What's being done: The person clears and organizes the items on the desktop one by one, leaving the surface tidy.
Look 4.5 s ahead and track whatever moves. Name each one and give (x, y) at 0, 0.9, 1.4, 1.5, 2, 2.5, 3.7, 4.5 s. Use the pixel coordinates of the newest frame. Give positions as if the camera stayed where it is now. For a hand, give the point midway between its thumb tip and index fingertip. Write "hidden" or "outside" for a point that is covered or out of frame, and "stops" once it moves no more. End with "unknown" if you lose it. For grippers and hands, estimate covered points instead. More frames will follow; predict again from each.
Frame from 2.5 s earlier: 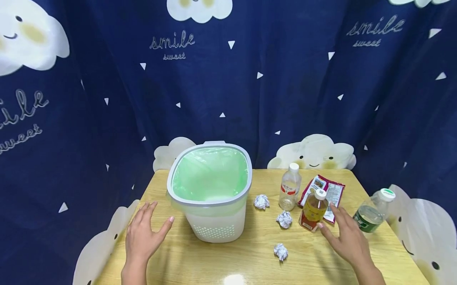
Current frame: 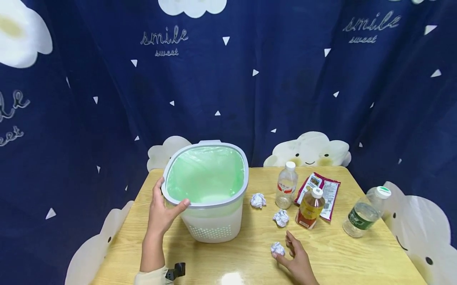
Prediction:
crumpled white paper ball: (278, 249) (279, 250) (279, 248) (279, 248) (279, 247) (279, 247) (279, 219) (276, 203)
right hand: (282, 241) (277, 248) (278, 248) (278, 248) (279, 247) (278, 245) (279, 218) (275, 202)

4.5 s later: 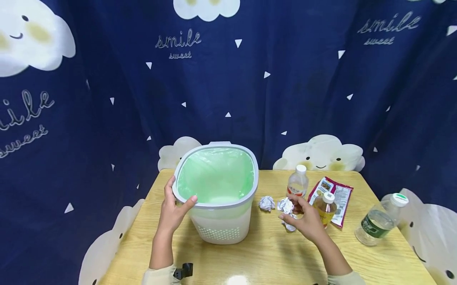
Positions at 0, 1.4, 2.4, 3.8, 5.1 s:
crumpled white paper ball: (286, 206) (276, 164) (247, 147) (216, 152) hidden
right hand: (285, 205) (276, 164) (247, 149) (217, 155) (234, 157)

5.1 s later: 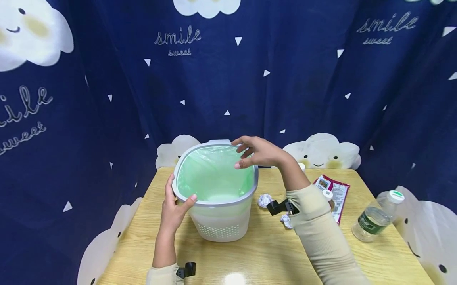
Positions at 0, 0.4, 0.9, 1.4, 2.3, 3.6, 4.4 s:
right hand: (235, 156) (243, 160) (256, 167) (267, 175) (284, 193) (294, 212) (294, 218)

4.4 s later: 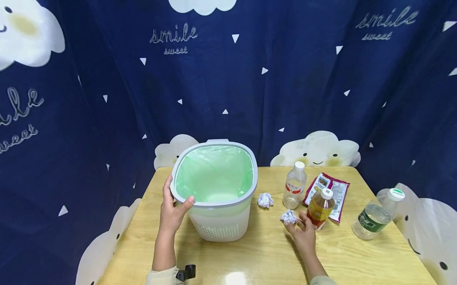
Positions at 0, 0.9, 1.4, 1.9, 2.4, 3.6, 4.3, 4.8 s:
crumpled white paper ball: (288, 218) (290, 219) (290, 219) (289, 218) (289, 215) (289, 201) (294, 191) (295, 186)
right hand: (294, 217) (293, 218) (292, 219) (291, 218) (290, 215) (290, 199) (295, 191) (296, 186)

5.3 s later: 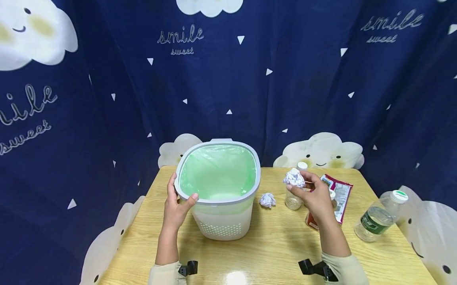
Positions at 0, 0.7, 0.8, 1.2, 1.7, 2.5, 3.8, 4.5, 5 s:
crumpled white paper ball: (294, 178) (284, 166) (282, 166) (277, 161) (272, 154) (255, 142) (226, 145) (219, 148) (222, 193)
right hand: (295, 179) (285, 168) (283, 167) (279, 162) (272, 155) (256, 145) (227, 147) (220, 151) (219, 149)

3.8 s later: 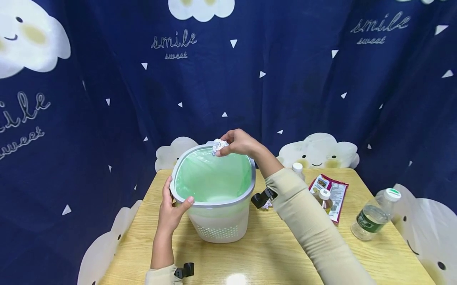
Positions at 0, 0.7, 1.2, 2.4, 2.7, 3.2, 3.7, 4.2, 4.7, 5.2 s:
crumpled white paper ball: (220, 147) (213, 150) (217, 195) hidden hidden hidden hidden hidden hidden hidden
right hand: (221, 149) (215, 153) (214, 152) (249, 161) (255, 167) (265, 171) (270, 179) (274, 188) (272, 195) (271, 200)

